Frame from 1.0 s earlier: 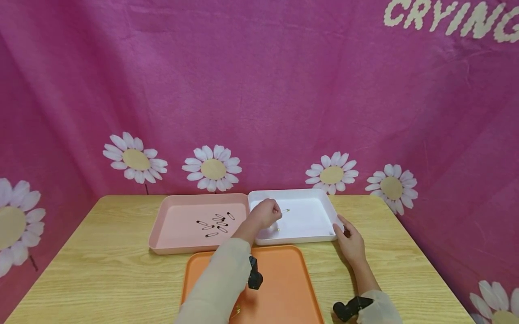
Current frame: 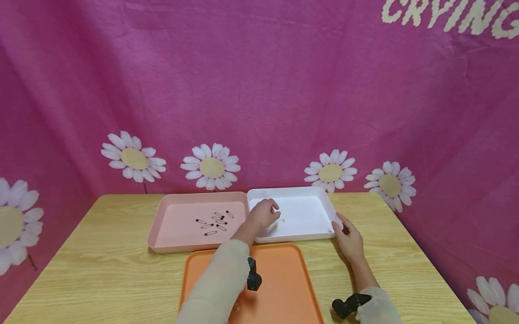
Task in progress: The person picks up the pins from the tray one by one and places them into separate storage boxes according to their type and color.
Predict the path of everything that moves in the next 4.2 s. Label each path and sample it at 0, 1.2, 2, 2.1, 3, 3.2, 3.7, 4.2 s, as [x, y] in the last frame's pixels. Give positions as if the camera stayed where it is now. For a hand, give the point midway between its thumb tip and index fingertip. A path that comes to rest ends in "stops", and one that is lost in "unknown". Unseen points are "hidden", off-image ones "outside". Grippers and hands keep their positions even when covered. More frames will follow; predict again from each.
left hand: [281, 210] [264, 219] [245, 232] [242, 235] [219, 258] [220, 257] [221, 258] [224, 259]

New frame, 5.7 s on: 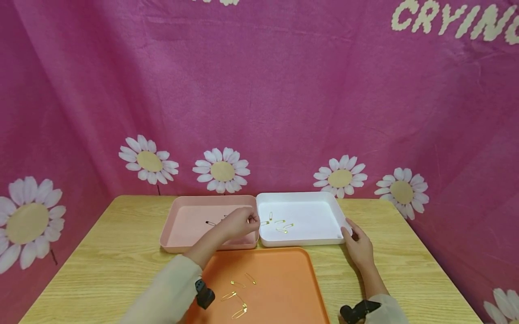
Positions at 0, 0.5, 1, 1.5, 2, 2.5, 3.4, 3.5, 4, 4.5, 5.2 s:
gold safety pin: [264, 222] [270, 214] [272, 208] [275, 205] [279, 204] [281, 203] [284, 207] [284, 207] [283, 207] [280, 222] [280, 222]
left hand: [260, 222] [266, 214] [269, 208] [272, 205] [276, 205] [277, 205] [281, 208] [281, 208] [280, 208] [283, 205] [276, 206]

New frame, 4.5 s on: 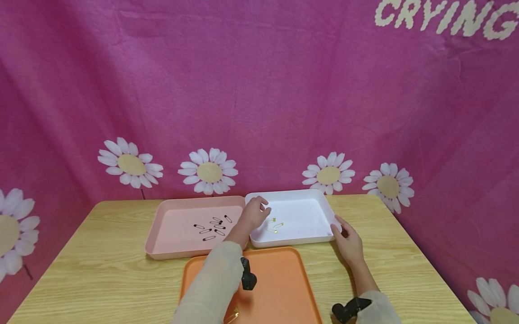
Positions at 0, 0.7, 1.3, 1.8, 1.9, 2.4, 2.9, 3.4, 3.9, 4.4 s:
gold safety pin: [219, 300] [219, 300] [219, 300] [219, 300] [219, 300] [219, 300] [219, 300] [219, 300] [221, 296] [223, 281]
left hand: [272, 205] [265, 206] [254, 215] [240, 227] [237, 230] [222, 254] [223, 288] [224, 292] [221, 289] [220, 272]

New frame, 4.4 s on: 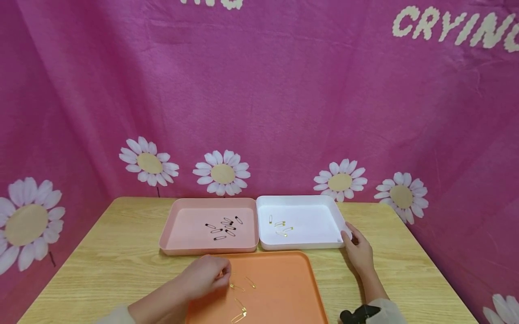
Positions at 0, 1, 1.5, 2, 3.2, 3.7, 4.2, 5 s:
gold safety pin: [234, 280] [251, 245] [261, 223] [270, 215] [280, 234] stops
left hand: [231, 271] [254, 242] [263, 225] [272, 216] [278, 217] [272, 215] [263, 220] [249, 230]

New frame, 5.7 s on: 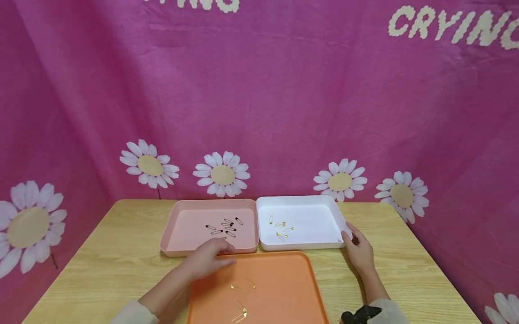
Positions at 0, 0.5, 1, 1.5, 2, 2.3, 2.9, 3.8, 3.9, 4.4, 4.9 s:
gold safety pin: [237, 288] [237, 288] [237, 288] [240, 289] [243, 270] [251, 245] [270, 216] [279, 206] [279, 207] [277, 211] [274, 220]
left hand: [240, 254] [235, 279] [236, 284] [235, 284] [240, 266] [249, 244] [267, 217] [276, 209] stops

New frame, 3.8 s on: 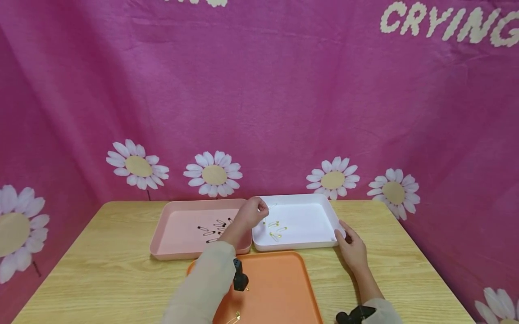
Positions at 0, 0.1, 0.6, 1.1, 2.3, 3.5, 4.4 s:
gold safety pin: [272, 206] [272, 207] [270, 211] [267, 220] stops
left hand: [269, 209] [269, 209] [268, 212] [268, 212] [253, 222] [246, 271] [243, 277]

